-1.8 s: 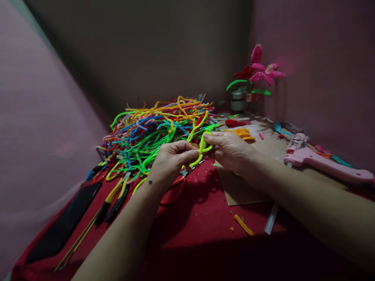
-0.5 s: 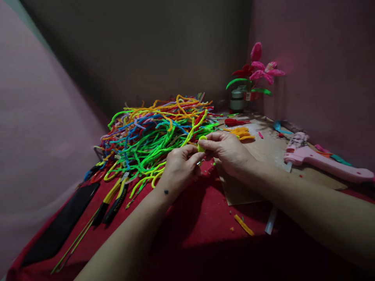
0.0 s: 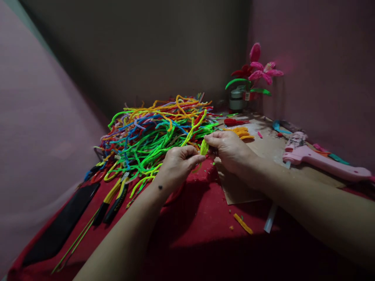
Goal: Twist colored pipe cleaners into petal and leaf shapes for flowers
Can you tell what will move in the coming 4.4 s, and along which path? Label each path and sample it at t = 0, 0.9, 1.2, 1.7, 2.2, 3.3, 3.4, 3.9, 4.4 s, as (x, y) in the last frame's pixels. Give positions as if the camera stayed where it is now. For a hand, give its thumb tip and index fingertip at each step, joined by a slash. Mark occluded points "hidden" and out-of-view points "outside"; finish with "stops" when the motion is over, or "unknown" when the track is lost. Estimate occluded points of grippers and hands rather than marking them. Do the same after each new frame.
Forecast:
neon yellow pipe cleaner petal: (204, 148) (200, 146) (202, 146) (200, 141) (195, 139) (197, 139) (198, 140) (194, 142) (193, 141)
left hand: (207, 157)/(201, 166) (204, 155)/(194, 164) (204, 155)/(194, 163) (201, 149)/(196, 159) (198, 147)/(198, 154) (193, 152)/(197, 155) (195, 153)/(197, 157) (193, 147)/(193, 151) (189, 148)/(192, 152)
right hand: (202, 136)/(208, 145) (200, 135)/(202, 141) (200, 136)/(209, 143) (197, 140)/(206, 148) (198, 146)/(202, 150) (194, 148)/(195, 151) (194, 148)/(197, 152) (196, 149)/(196, 151) (192, 147)/(191, 149)

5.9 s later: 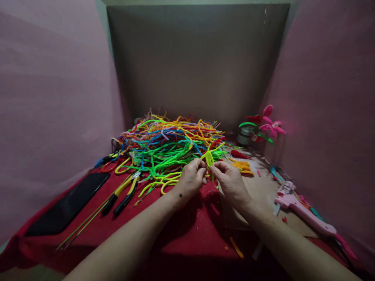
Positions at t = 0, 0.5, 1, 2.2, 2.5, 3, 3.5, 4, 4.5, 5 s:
neon yellow pipe cleaner petal: (209, 161) (210, 163) (209, 166) (206, 170) (206, 169) (208, 172) (207, 174) (211, 167) (218, 162) (219, 164)
left hand: (205, 169)/(206, 172) (205, 169)/(207, 171) (211, 169)/(211, 160) (207, 162)/(204, 165) (211, 169)/(209, 172) (210, 163)/(210, 166) (208, 163)/(206, 166) (205, 156)/(205, 161) (223, 178)/(220, 182) (222, 181)/(221, 181)
right hand: (209, 167)/(209, 170) (210, 169)/(209, 174) (210, 171)/(212, 180) (206, 173)/(209, 177) (208, 175)/(209, 177) (208, 177)/(210, 179) (208, 180)/(209, 181) (212, 174)/(212, 176) (215, 167)/(214, 174) (215, 168)/(213, 175)

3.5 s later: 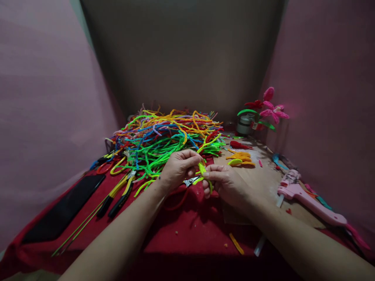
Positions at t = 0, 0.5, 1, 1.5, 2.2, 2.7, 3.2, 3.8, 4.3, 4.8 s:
neon yellow pipe cleaner petal: (202, 169) (206, 162) (213, 156) (214, 158) (215, 158) (215, 158) (205, 161) (205, 169) stops
left hand: (202, 158)/(201, 161) (198, 150)/(200, 156) (219, 173)/(217, 177) (218, 176)/(217, 176) (217, 176)/(216, 178) (218, 177)/(215, 179) (212, 164)/(211, 168) (209, 161)/(204, 167) (208, 164)/(206, 168) (205, 165)/(207, 167)
right hand: (203, 177)/(204, 177) (206, 169)/(207, 171) (210, 162)/(210, 169) (211, 163)/(210, 170) (212, 164)/(213, 171) (212, 164)/(211, 169) (208, 168)/(207, 174) (206, 174)/(210, 182) stops

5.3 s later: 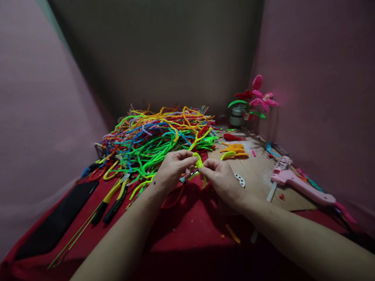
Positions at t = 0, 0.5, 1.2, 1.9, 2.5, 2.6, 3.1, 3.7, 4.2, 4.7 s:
left hand: (199, 160)/(198, 161) (193, 169)/(195, 164) (195, 168)/(194, 163) (202, 162)/(196, 168) (201, 161)/(202, 164) (199, 159)/(199, 159) (206, 165)/(201, 166) (205, 164)/(204, 168) (202, 163)/(202, 166) (206, 166)/(202, 169)
right hand: (199, 168)/(202, 174) (199, 170)/(201, 177) (198, 170)/(203, 176) (199, 170)/(202, 175) (200, 173)/(204, 177) (201, 172)/(204, 176) (205, 174)/(204, 175) (202, 172)/(206, 177) stops

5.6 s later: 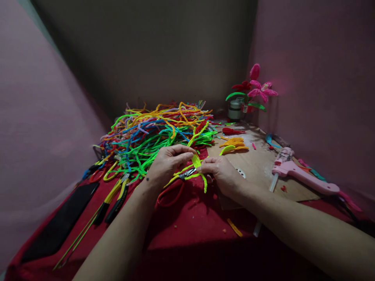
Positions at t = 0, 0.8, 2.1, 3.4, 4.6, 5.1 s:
neon yellow pipe cleaner petal: (196, 162) (203, 153) (212, 148) (207, 149) (212, 144) (207, 147)
red-handled scissors: (178, 183) (178, 183) (178, 183) (178, 183) (164, 189) (188, 175)
left hand: (195, 155)/(196, 154) (199, 159)/(197, 163) (215, 167)/(210, 171) (203, 160)/(202, 165) (168, 187)/(168, 177) (184, 175)/(191, 164)
right hand: (199, 172)/(205, 174) (200, 157)/(205, 164) (206, 149)/(210, 156) (203, 154)/(204, 158) (210, 150)/(214, 152) (208, 156)/(210, 153)

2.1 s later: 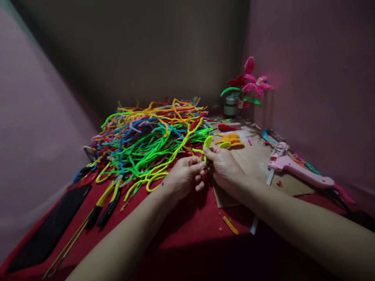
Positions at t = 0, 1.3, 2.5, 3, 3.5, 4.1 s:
neon yellow pipe cleaner petal: (207, 145) (202, 147) (208, 142) (203, 144) (202, 148) (200, 153)
red-handled scissors: (171, 184) (171, 184) (156, 190) (180, 174) (183, 173) (177, 175)
left hand: (210, 165)/(204, 169) (197, 159)/(197, 163) (162, 188)/(163, 177) (178, 175)/(185, 163) (176, 170)/(184, 165) (170, 175)/(172, 176)
right hand: (200, 147)/(204, 153) (197, 152)/(199, 156) (204, 147)/(208, 149) (202, 153)/(204, 150) (199, 158)/(200, 156) (197, 161)/(200, 158)

